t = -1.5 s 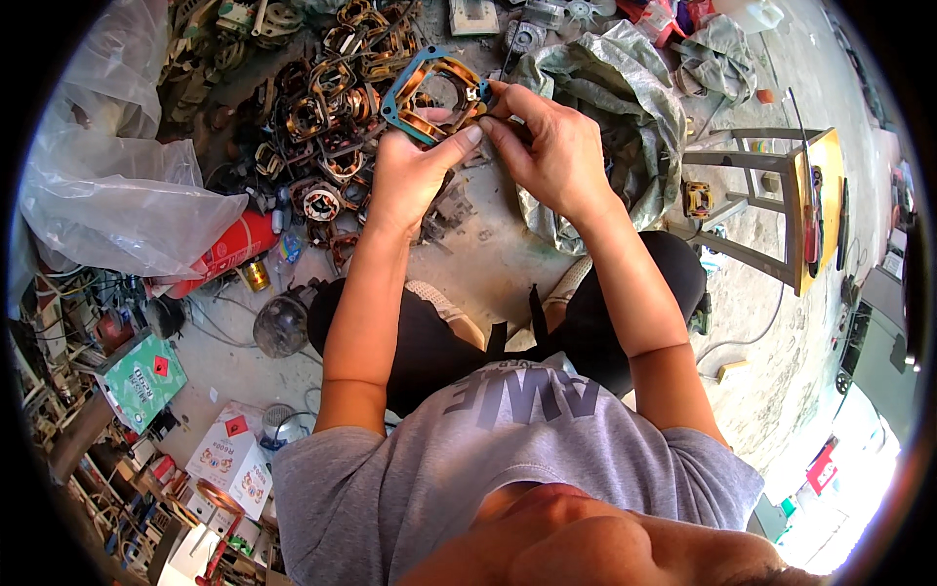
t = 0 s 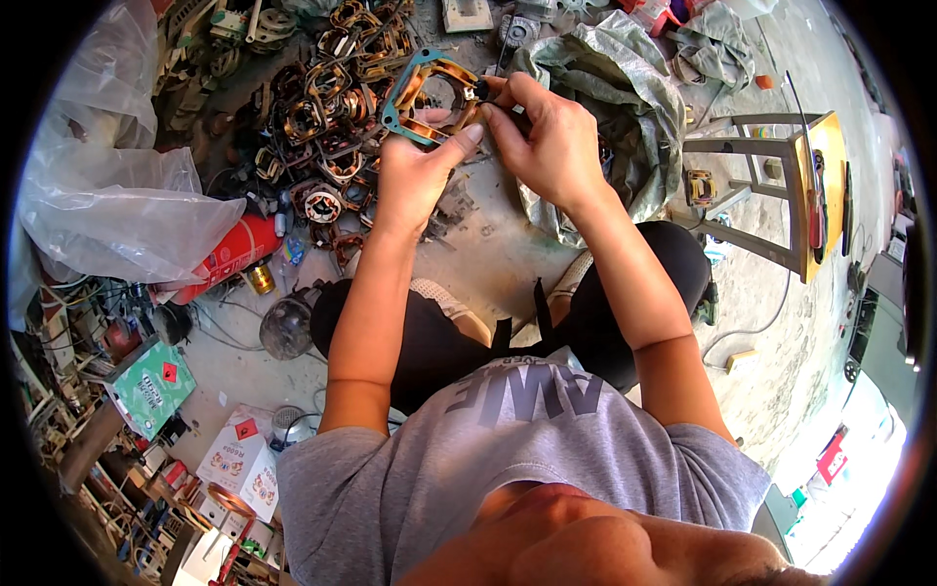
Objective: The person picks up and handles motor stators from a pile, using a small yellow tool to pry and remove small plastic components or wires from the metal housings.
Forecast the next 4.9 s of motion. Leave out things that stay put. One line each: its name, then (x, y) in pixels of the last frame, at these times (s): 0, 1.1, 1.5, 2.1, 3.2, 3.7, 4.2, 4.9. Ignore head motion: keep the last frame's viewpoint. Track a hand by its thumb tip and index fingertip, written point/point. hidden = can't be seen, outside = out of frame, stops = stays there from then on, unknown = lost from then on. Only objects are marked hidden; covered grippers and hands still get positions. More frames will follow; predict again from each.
blue-edged stator with copper coils: (435, 100) (438, 104) (456, 101) (531, 174) hidden hidden hidden hidden
yellow utility knife: hidden hidden hidden (470, 123) (535, 55) (507, 76) (477, 219) (465, 206)
left hand: (472, 128)/(459, 116) (463, 140)/(453, 123) (478, 137)/(468, 122) (537, 177)/(541, 184) (402, 146)/(388, 137) (414, 163)/(412, 157) (436, 174)/(420, 160) (418, 170)/(410, 151)
right hand: (495, 113)/(507, 105) (506, 96)/(520, 105) (523, 92)/(534, 101) (450, 119)/(472, 111) (570, 8)/outside (534, 12)/(513, 17) (463, 235)/(478, 227) (451, 189)/(464, 155)

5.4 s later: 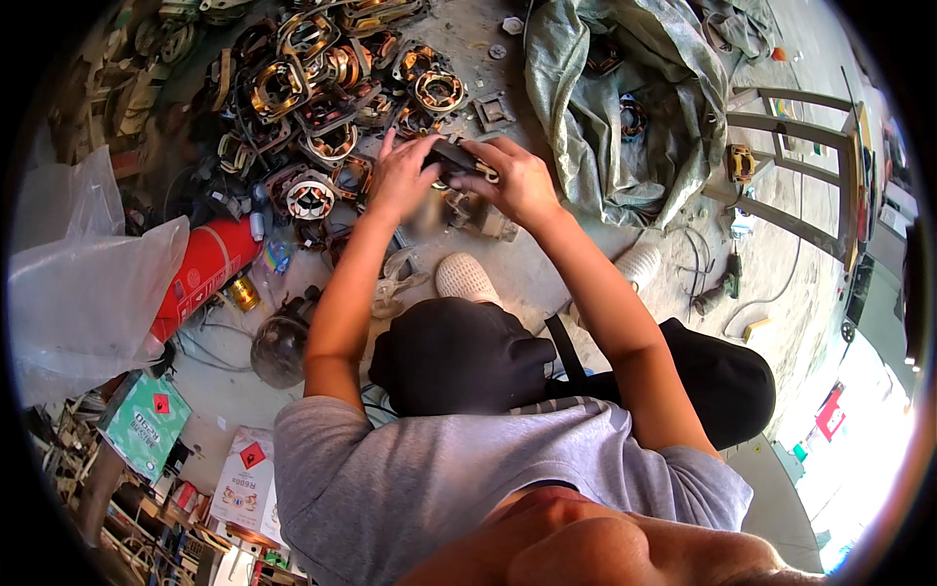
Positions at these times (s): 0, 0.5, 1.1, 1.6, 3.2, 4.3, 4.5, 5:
yellow utility knife: (486, 171) (548, 138) (546, 170) hidden hidden hidden hidden (526, 197)
black stator with dark windings: (452, 160) (480, 159) (463, 146) (449, 141) (446, 150) (446, 157) (444, 158) (459, 168)
left hand: (439, 164)/(439, 134) (474, 167)/(457, 138) (457, 154)/(461, 135) (454, 151)/(441, 116) (419, 146)/(438, 128) (417, 148)/(439, 132) (408, 147)/(436, 131) (423, 144)/(453, 139)
right hand: (462, 180)/(472, 146) (515, 125)/(503, 125) (538, 131)/(527, 135) (483, 151)/(490, 146) (467, 150)/(472, 146) (467, 154)/(472, 156) (481, 142)/(478, 147) (486, 174)/(499, 180)

